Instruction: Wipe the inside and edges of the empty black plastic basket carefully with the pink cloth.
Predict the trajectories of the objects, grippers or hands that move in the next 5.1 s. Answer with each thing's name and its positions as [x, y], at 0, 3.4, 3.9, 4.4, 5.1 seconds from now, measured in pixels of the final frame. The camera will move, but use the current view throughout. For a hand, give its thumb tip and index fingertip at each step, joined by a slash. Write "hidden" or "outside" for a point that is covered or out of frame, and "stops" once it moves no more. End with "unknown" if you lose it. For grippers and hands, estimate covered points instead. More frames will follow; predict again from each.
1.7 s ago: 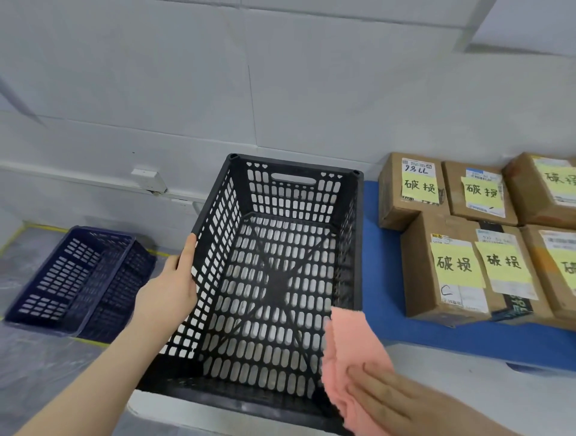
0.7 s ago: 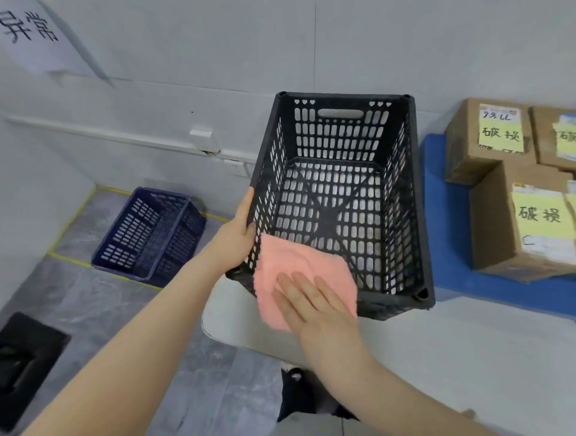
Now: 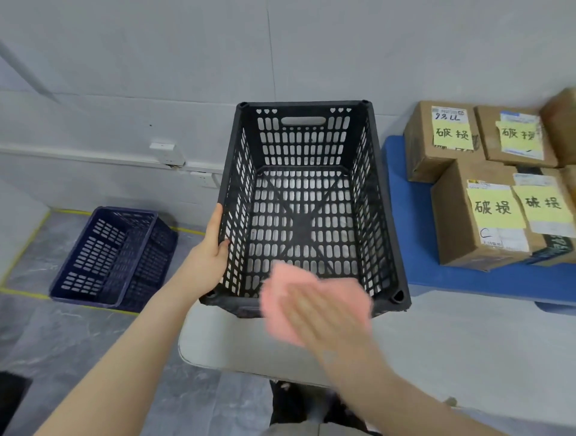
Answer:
pink cloth: [311, 302] [234, 139] [237, 126] [240, 113] [315, 66]
left hand: [225, 237]/[216, 198] [306, 295]/[304, 308] unknown
right hand: [320, 324]/[294, 292] [230, 168]/[206, 162] unknown

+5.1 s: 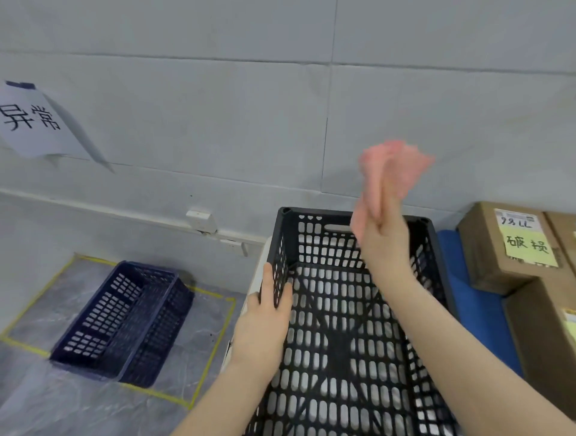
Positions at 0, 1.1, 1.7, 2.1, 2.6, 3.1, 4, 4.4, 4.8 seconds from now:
pink cloth: [387, 180] [331, 199] [308, 266] [302, 263] [315, 207] [318, 269] [354, 241] [368, 275] [409, 253]
left hand: [260, 326]/[288, 274] [260, 315]/[278, 320] [261, 318]/[279, 319] [259, 309]/[276, 319] [254, 346]/[274, 326] [252, 355]/[272, 330] stops
right hand: [368, 210]/[382, 160] [317, 249]/[318, 204] [316, 287]/[299, 271] [324, 269]/[301, 262] [341, 221]/[318, 208] [341, 283]/[319, 270] [390, 255]/[375, 244] [367, 282]/[367, 284] [397, 269]/[393, 262]

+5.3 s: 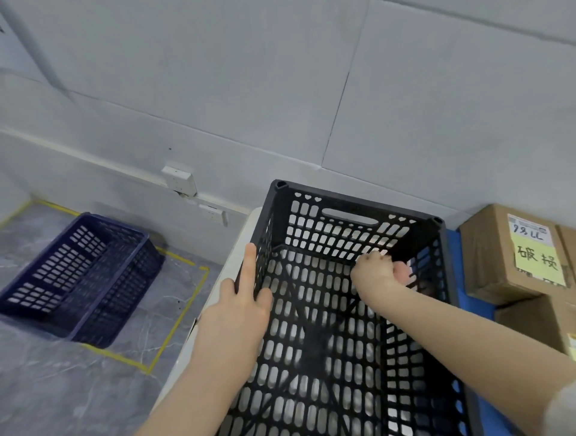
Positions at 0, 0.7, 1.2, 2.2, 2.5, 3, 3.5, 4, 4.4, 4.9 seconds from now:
pink cloth: [396, 271] [283, 241] [297, 229] [318, 253] [360, 222] [401, 215] [364, 261] [321, 210] [283, 250] [302, 218]
left hand: [233, 322]/[256, 302] [227, 340]/[250, 313] [222, 358]/[248, 324] [227, 340]/[252, 317] [226, 340]/[251, 319] [221, 348]/[248, 320] [222, 353]/[250, 319] [235, 341]/[258, 311] [218, 354]/[247, 323] [230, 350]/[253, 320]
right hand: [367, 281]/[365, 268] [283, 263]/[276, 241] [318, 249]/[300, 227] [340, 258]/[326, 235] [375, 243]/[370, 217] [420, 244]/[426, 217] [368, 283]/[391, 257] [322, 226]/[328, 209] [289, 265]/[279, 249] [317, 236]/[307, 215]

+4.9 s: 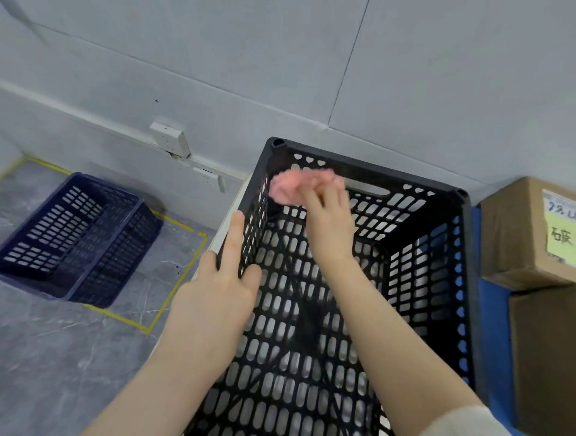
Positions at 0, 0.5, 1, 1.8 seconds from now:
pink cloth: [302, 185] [358, 160] [340, 220] [406, 196]
left hand: [212, 331]/[238, 299] [206, 325]/[236, 298] [202, 325]/[233, 300] [202, 322]/[233, 297]
right hand: [318, 207]/[308, 182] [380, 188]/[372, 161] [370, 231]/[359, 212] [433, 201]/[426, 184]

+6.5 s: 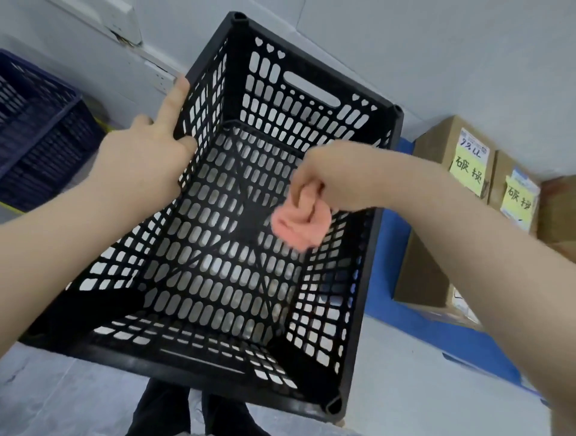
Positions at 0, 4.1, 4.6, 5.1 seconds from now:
pink cloth: [302, 220] hidden [312, 242] [335, 227]
left hand: [154, 180]/[172, 165] [166, 176]/[184, 166] [160, 174]/[180, 167] [165, 171]/[185, 162]

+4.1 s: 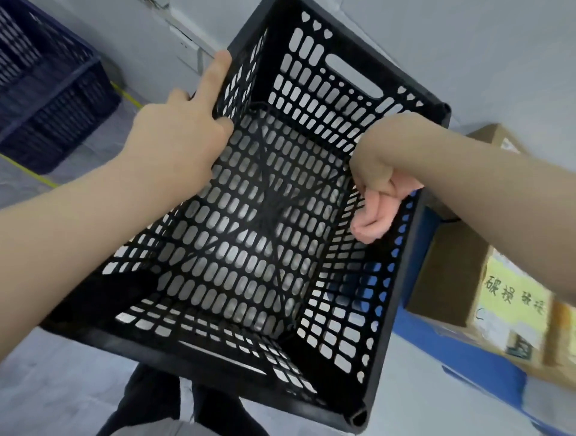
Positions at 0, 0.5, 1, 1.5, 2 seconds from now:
pink cloth: hidden [328, 240] [357, 229] [326, 332] [315, 355]

